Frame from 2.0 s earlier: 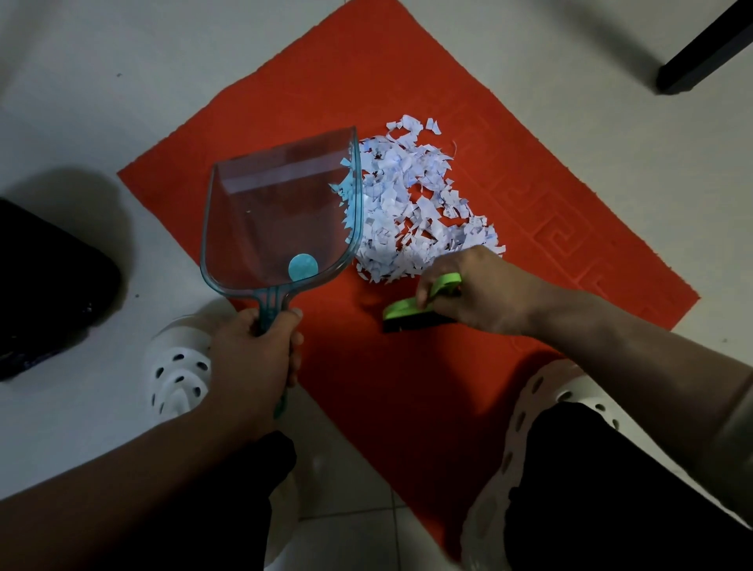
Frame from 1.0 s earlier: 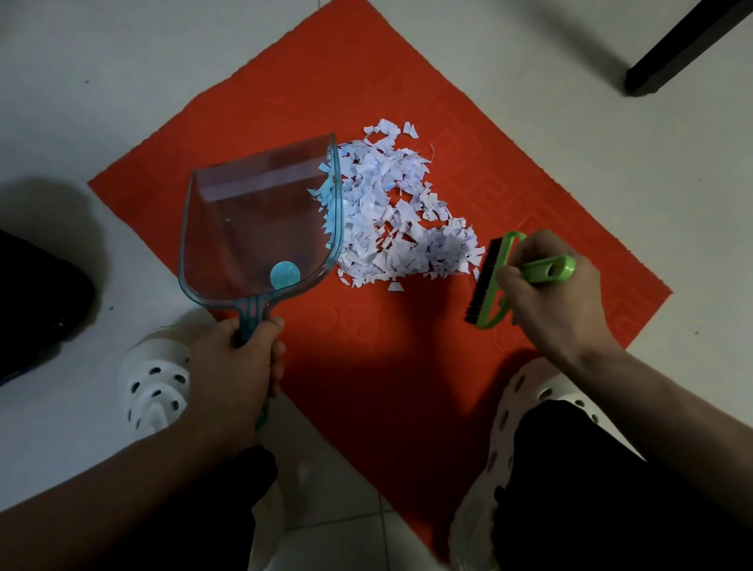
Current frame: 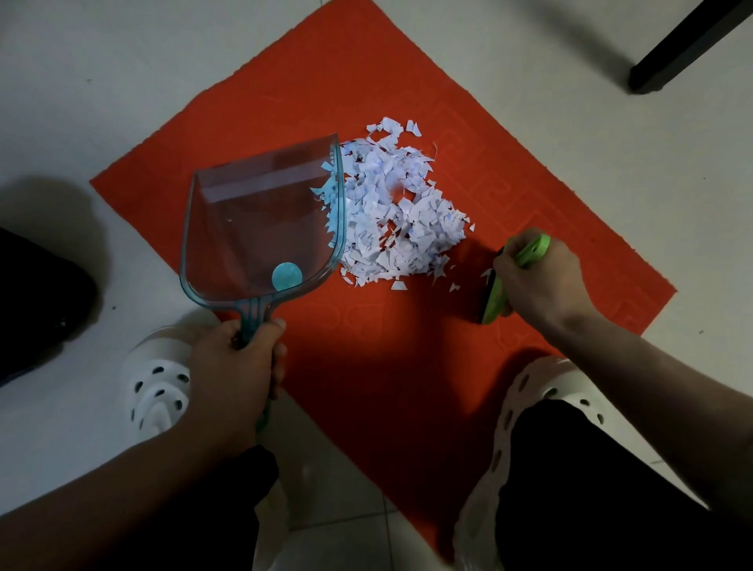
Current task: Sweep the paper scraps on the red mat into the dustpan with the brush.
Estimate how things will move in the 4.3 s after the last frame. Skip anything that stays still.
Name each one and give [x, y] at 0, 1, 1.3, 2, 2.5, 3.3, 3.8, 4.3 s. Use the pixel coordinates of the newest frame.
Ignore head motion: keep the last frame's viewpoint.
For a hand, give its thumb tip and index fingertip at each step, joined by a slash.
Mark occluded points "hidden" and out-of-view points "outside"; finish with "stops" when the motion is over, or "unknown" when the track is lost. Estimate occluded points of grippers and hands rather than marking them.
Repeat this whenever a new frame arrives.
green hand brush: [500, 280] [462, 247] [469, 267] [492, 277] [490, 278] [467, 276] [509, 297] [506, 305]
right hand: [504, 257]/[502, 258] [476, 223]/[467, 226] [476, 239]/[469, 247] [495, 255]/[487, 258] [500, 249]/[490, 257] [476, 255]/[463, 263] [519, 275]/[504, 281] [520, 286]/[504, 289]

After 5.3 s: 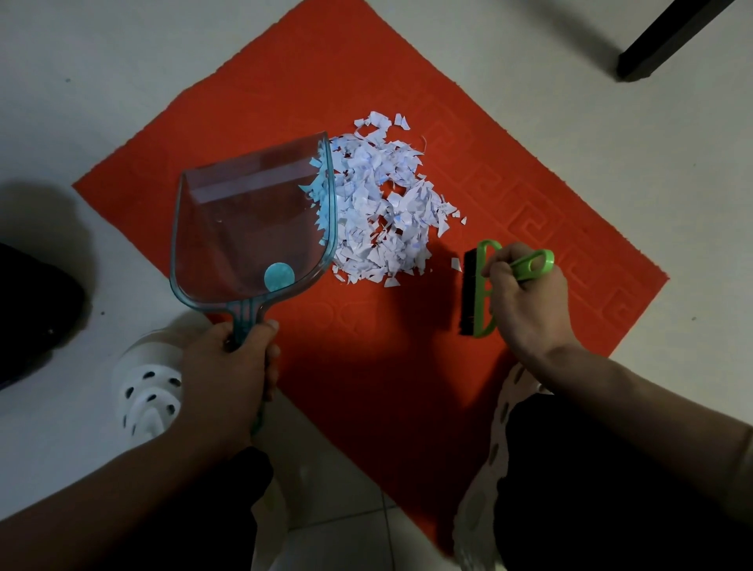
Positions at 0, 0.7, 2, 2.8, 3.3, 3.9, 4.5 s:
translucent teal dustpan: [254, 225] [251, 225] [246, 219] [230, 201] [226, 186] [218, 181] [213, 180]
green hand brush: [485, 286] [486, 289] [461, 233] [461, 183] [449, 146] [437, 120] [397, 105]
pile of white paper scraps: [376, 206] [376, 206] [375, 205] [367, 197] [365, 192] [362, 192] [359, 196]
left hand: [273, 316]/[272, 346] [271, 316]/[270, 346] [267, 312]/[267, 342] [253, 290]/[256, 319] [250, 276]/[253, 302] [242, 270]/[246, 296] [237, 269]/[244, 295]
right hand: [499, 265]/[484, 271] [506, 267]/[486, 274] [468, 210]/[456, 212] [476, 151]/[471, 165] [463, 121]/[449, 123] [450, 83]/[439, 92] [415, 96]/[399, 97]

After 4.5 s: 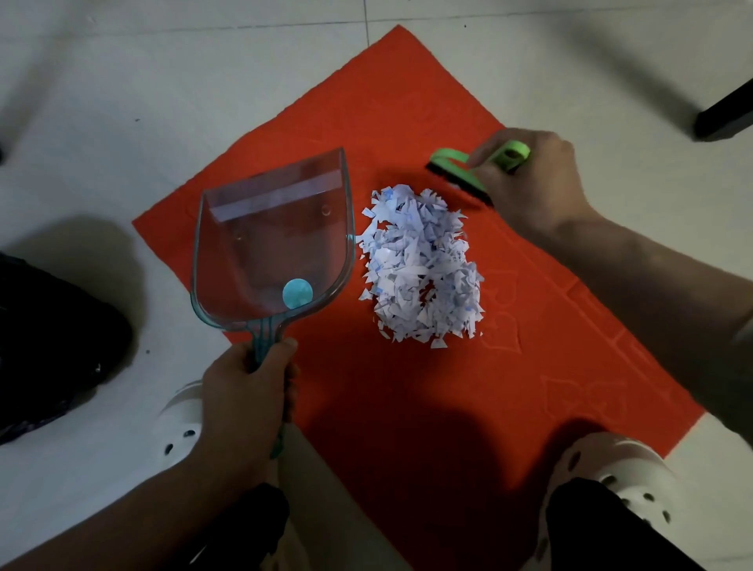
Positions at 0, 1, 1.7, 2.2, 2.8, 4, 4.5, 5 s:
translucent teal dustpan: [274, 243] [280, 261] [274, 313] [256, 345] [299, 404] [330, 384] [334, 381] [337, 379]
green hand brush: [466, 173] [519, 302] [477, 354] [472, 321] [492, 329] [475, 323] [472, 325] [478, 324]
pile of white paper scraps: [420, 265] [422, 274] [417, 284] [405, 285] [407, 291] [408, 282] [407, 282] [397, 292]
left hand: [290, 335]/[294, 362] [298, 360]/[301, 386] [276, 412]/[274, 440] [230, 450]/[218, 470] [230, 509]/[218, 501] [275, 477]/[255, 486] [281, 470]/[261, 479] [286, 466]/[265, 475]
right hand: [488, 166]/[469, 165] [520, 278]/[518, 285] [482, 325]/[477, 333] [489, 297]/[482, 306] [510, 312]/[498, 312] [482, 306]/[474, 302] [471, 317]/[463, 313] [476, 303]/[474, 302]

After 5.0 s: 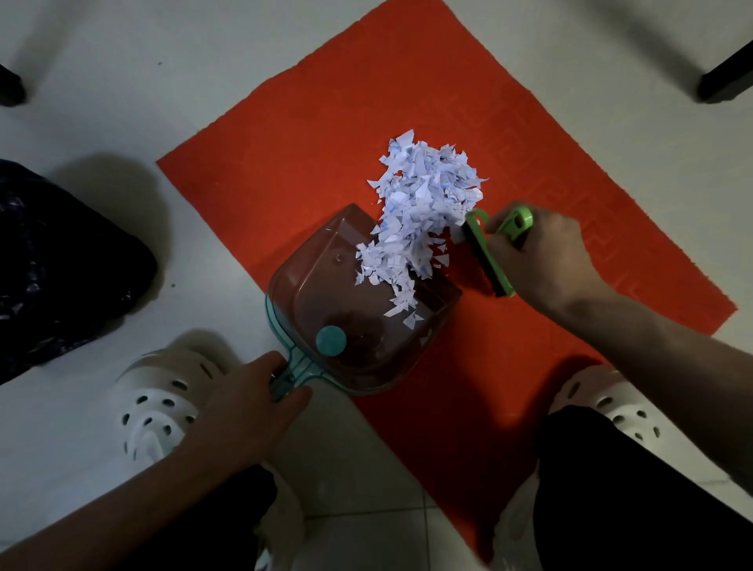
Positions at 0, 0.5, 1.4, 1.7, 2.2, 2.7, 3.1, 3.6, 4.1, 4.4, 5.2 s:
translucent teal dustpan: [358, 303] [356, 301] [360, 294] [359, 294] [361, 291] [362, 285] stops
green hand brush: [492, 251] [495, 254] [477, 242] [488, 248] [472, 246] [483, 208] [510, 214] [513, 214] [478, 238] [465, 238] [460, 249]
pile of white paper scraps: [418, 218] [411, 220] [411, 220] [410, 221] [406, 222] [406, 219] [408, 221] [406, 221] stops
left hand: [310, 379]/[292, 384] [308, 381]/[291, 388] [316, 367]/[297, 372] [317, 366]/[297, 373] [318, 364]/[299, 369] [321, 360]/[302, 365] stops
right hand: [491, 230]/[489, 231] [512, 234]/[498, 231] [483, 244]/[469, 239] [492, 231]/[484, 233] [493, 233]/[473, 230] [494, 210]/[479, 205] [519, 199]/[508, 197] [527, 201]/[513, 197] [502, 231]/[480, 224] [477, 240]/[459, 233] [489, 235]/[466, 231]

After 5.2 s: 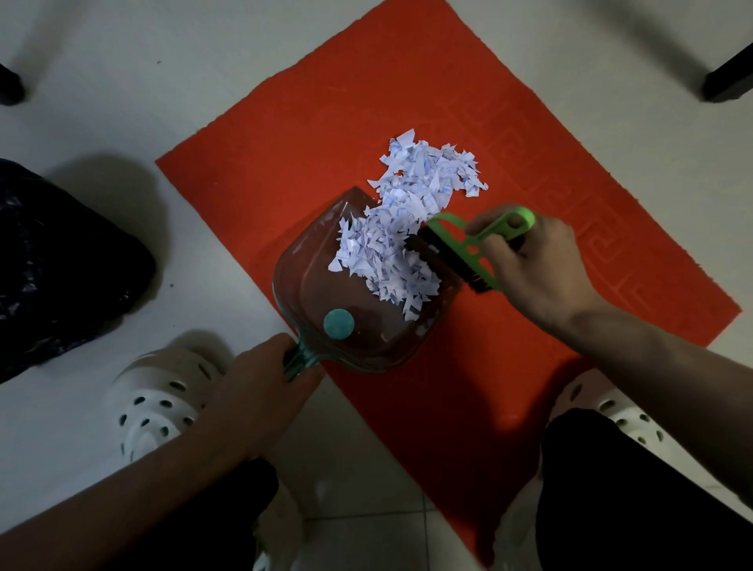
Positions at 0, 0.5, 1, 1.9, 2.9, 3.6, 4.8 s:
translucent teal dustpan: [362, 283] [353, 291] [350, 294] [350, 295] [361, 280] [362, 277] [360, 272]
green hand brush: [461, 250] [468, 245] [476, 252] [475, 247] [507, 186] [471, 213] [444, 116]
left hand: [322, 359]/[304, 367] [311, 374]/[293, 379] [305, 374]/[288, 379] [304, 378]/[290, 382] [322, 356]/[303, 363] [327, 353]/[313, 356] [326, 351]/[308, 356]
right hand: [490, 235]/[467, 232] [479, 245]/[464, 240] [489, 244]/[472, 239] [494, 231]/[473, 232] [520, 190]/[508, 182] [492, 208]/[472, 208] [479, 122]/[446, 114]

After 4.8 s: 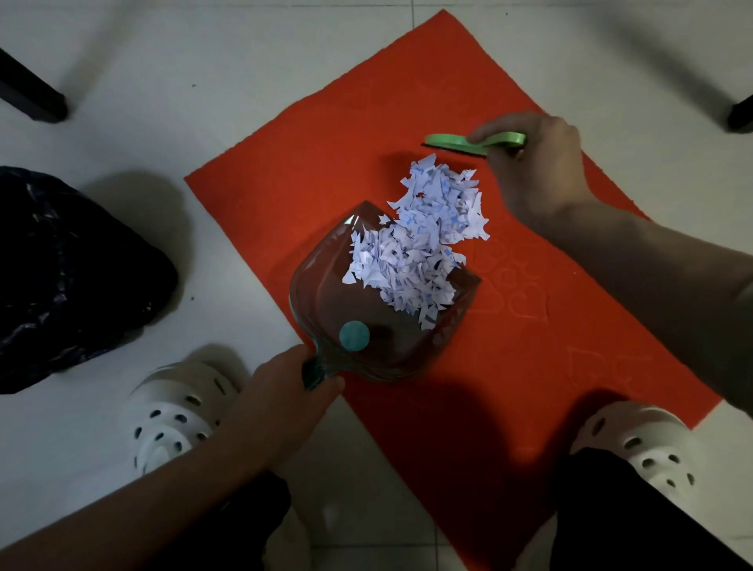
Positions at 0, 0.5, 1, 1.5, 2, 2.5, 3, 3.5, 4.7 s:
green hand brush: [468, 144] [434, 166] [419, 183] [480, 172] [518, 180] [487, 225] [478, 235] [485, 241] [481, 255]
pile of white paper scraps: [419, 241] [417, 245] [416, 250] [418, 251] [419, 251] [411, 254] [410, 253] [411, 255] [390, 266]
right hand: [503, 150]/[470, 141] [464, 167]/[435, 167] [448, 179]/[421, 179] [522, 155]/[485, 152] [537, 158]/[527, 163] [503, 185]/[509, 213] [484, 203]/[481, 212] [487, 200]/[489, 219] [479, 223]/[475, 232]

